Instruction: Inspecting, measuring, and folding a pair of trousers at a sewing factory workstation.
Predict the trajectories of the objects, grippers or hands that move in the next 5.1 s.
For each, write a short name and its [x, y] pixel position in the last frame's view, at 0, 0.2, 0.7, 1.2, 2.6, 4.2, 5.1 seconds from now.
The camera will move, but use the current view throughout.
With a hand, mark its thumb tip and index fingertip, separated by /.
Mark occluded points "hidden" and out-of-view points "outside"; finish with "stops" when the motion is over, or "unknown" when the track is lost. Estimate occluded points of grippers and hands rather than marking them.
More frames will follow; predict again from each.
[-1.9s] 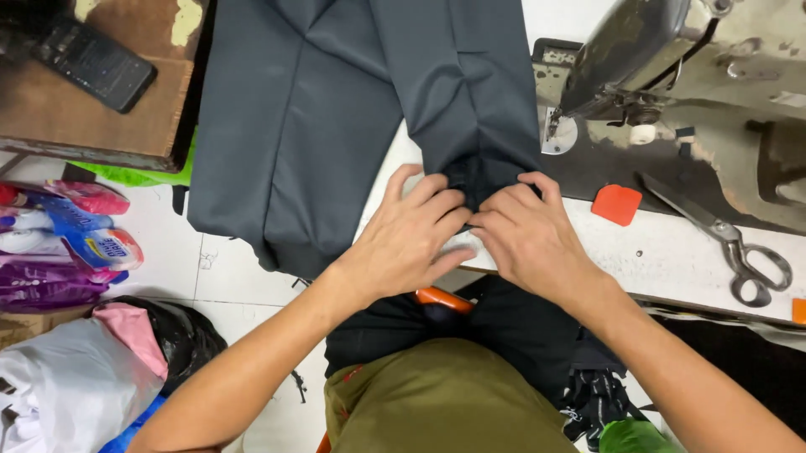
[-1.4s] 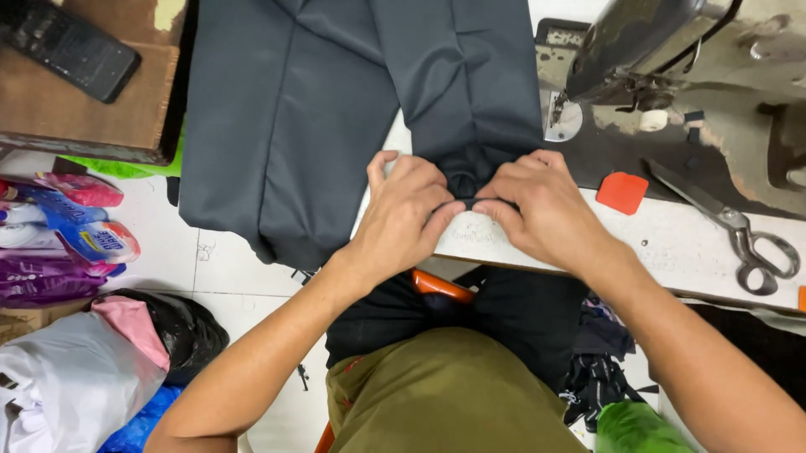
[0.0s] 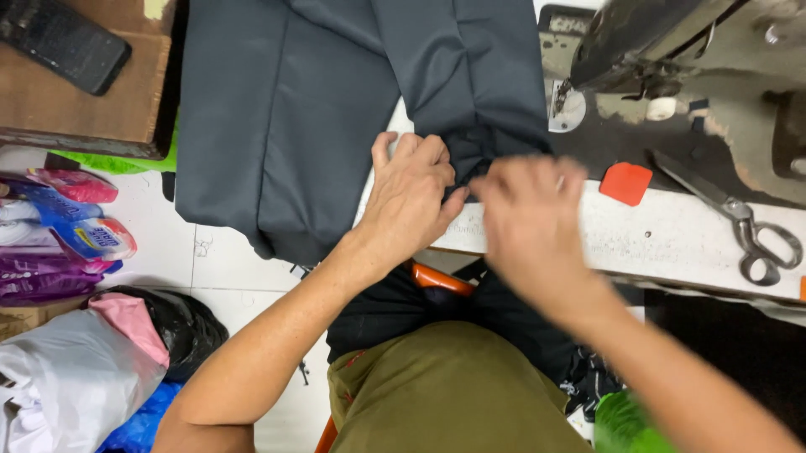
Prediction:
dark grey trousers: [353, 101] [354, 86] [365, 39] [346, 71] [358, 28] [367, 19] [379, 37]
left hand: [462, 191]/[446, 188] [462, 198]/[445, 194] [346, 103]/[338, 107] [481, 193]/[488, 193] [571, 122]/[569, 75] [568, 99]/[567, 34] [377, 91]/[361, 86]
right hand: [485, 200]/[477, 187] [468, 225]/[470, 182] [520, 234]/[488, 192] [550, 227]/[517, 196] [623, 109]/[611, 108] unknown

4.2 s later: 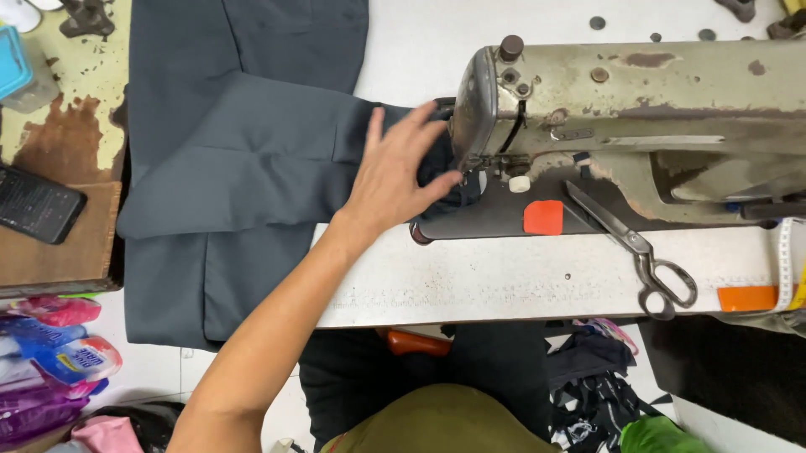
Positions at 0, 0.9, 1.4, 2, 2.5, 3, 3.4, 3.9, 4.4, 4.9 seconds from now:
dark grey trousers: [271, 151] [278, 167] [260, 170] [256, 166] [256, 172] [261, 170] [263, 184] [261, 177] [263, 169] [244, 167]
left hand: [459, 179]/[443, 129] [290, 206]/[273, 205] [452, 232]/[433, 233] [415, 230]/[417, 220] [428, 235]/[419, 233] [432, 239]/[422, 244] [483, 260]/[466, 255] [458, 256]/[452, 248] [447, 229]/[443, 213] [344, 158]/[357, 108]

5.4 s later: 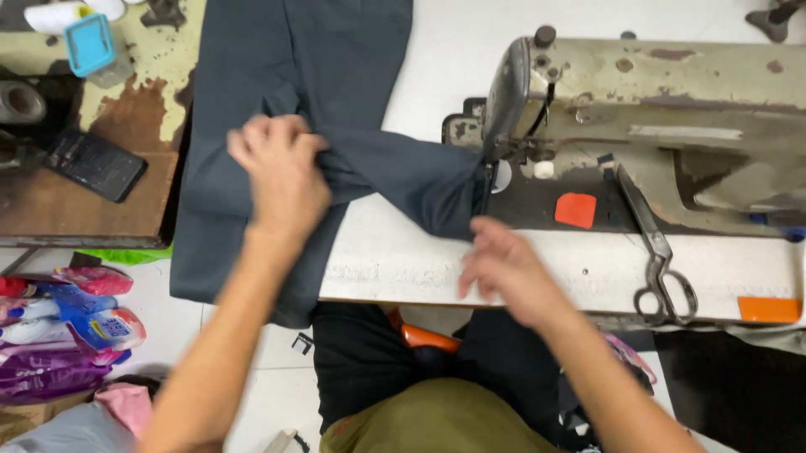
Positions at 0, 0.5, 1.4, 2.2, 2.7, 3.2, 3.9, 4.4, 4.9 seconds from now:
dark grey trousers: [309, 138] [298, 149] [291, 149] [292, 146] [295, 146] [294, 149] [294, 150] [292, 153] [298, 149]
left hand: [321, 155]/[329, 156] [465, 262]/[463, 235] [458, 233]/[453, 196] [465, 239]/[462, 208] [462, 244]/[467, 220] [442, 218]/[448, 207] [453, 229]/[446, 227] [444, 223]/[436, 234] [449, 226]/[445, 247]
right hand: [473, 260]/[469, 220] [471, 200]/[466, 194] [464, 204]/[467, 202] [482, 207]/[493, 215] [486, 211]/[483, 215] [469, 203]/[463, 203] [464, 206]/[469, 206] [452, 207]/[466, 207] [474, 209]/[463, 203]

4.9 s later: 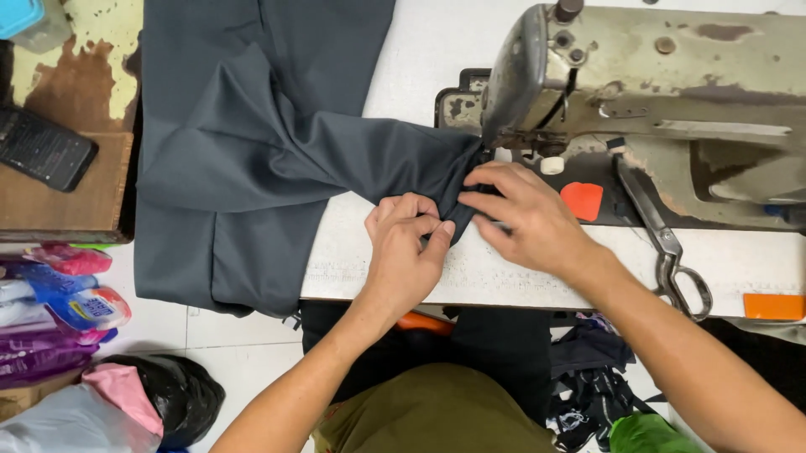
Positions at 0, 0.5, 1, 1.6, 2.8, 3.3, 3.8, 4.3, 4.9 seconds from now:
dark grey trousers: [277, 138] [273, 133] [274, 136] [277, 131] [268, 117] [265, 137] [271, 139] stops
left hand: [449, 225]/[445, 247] [470, 250]/[463, 227] [471, 249]/[465, 233] [475, 211]/[473, 199] [350, 170]/[356, 171] [476, 235]/[460, 228] [477, 230]/[466, 222] [475, 222]/[453, 217] [476, 222]/[460, 227]
right hand: [477, 208]/[465, 201] [493, 237]/[489, 236] [496, 237]/[488, 234] [497, 208]/[493, 200] [462, 271]/[453, 227] [502, 207]/[485, 208] [493, 215]/[481, 211] [490, 205]/[479, 194] [488, 201]/[488, 195]

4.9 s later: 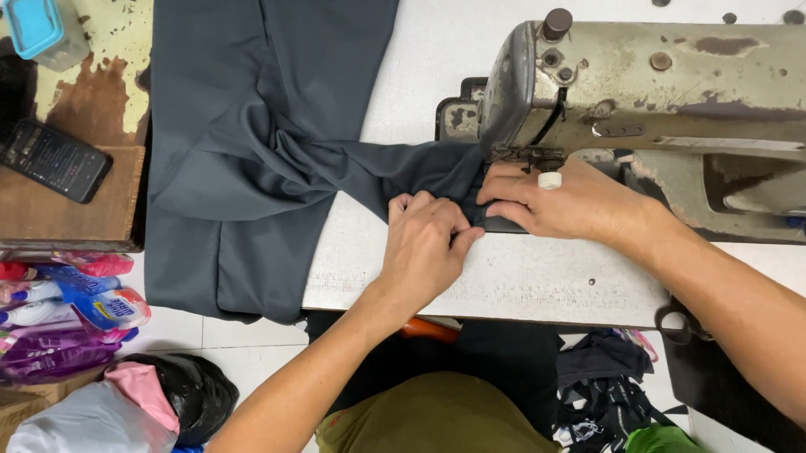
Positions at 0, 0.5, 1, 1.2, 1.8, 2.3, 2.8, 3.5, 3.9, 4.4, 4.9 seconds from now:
dark grey trousers: [277, 151] [276, 150] [279, 147] [281, 147] [283, 150] [261, 169] [272, 148] [273, 144] [278, 169] [271, 156] [268, 150]
left hand: [479, 233]/[462, 238] [467, 230]/[460, 233] [477, 228]/[466, 227] [480, 234]/[466, 234] [475, 232]/[458, 242] [501, 266]/[479, 252] [475, 244]/[472, 227] [447, 169]/[445, 172] [491, 275]/[485, 277] [480, 229]/[474, 202] [479, 205]/[466, 188]
right hand: [491, 213]/[492, 206] [489, 212]/[489, 205] [487, 212]/[483, 206] [490, 212]/[484, 207] [489, 215]/[480, 210] [491, 247]/[487, 239] [495, 240]/[489, 243] [495, 211]/[500, 215] [496, 250]/[506, 256] [494, 240]/[496, 241] [493, 216]/[498, 215]

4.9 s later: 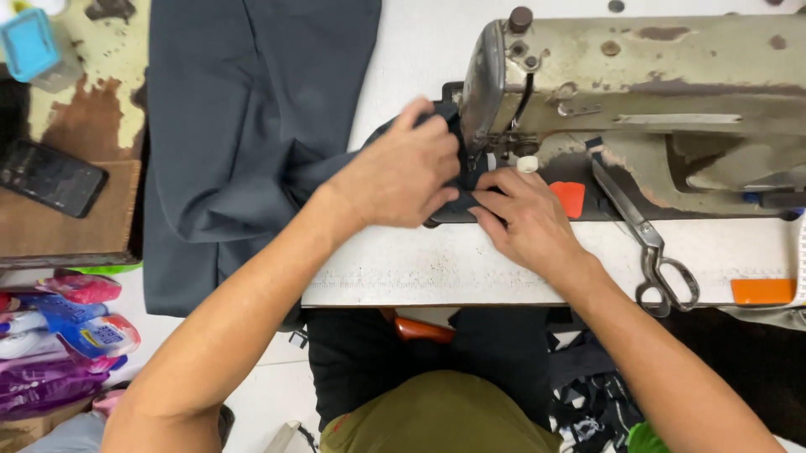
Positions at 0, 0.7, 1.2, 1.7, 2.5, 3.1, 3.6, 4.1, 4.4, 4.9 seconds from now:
dark grey trousers: [258, 151] [261, 159] [261, 155] [263, 161] [259, 159] [255, 156] [252, 152] [258, 152] [260, 144] [230, 133]
left hand: [458, 194]/[445, 179] [465, 238]/[465, 224] [480, 191]/[459, 198] [465, 205]/[459, 209] [462, 179]/[457, 179] [454, 166]/[456, 171] [458, 171]/[451, 172] [457, 162]/[452, 160] [419, 147]/[413, 147] [356, 145]/[356, 151]
right hand: [472, 205]/[477, 205] [476, 250]/[475, 244] [480, 233]/[477, 229] [480, 239]/[475, 229] [479, 213]/[483, 196] [718, 213]/[723, 194] unknown

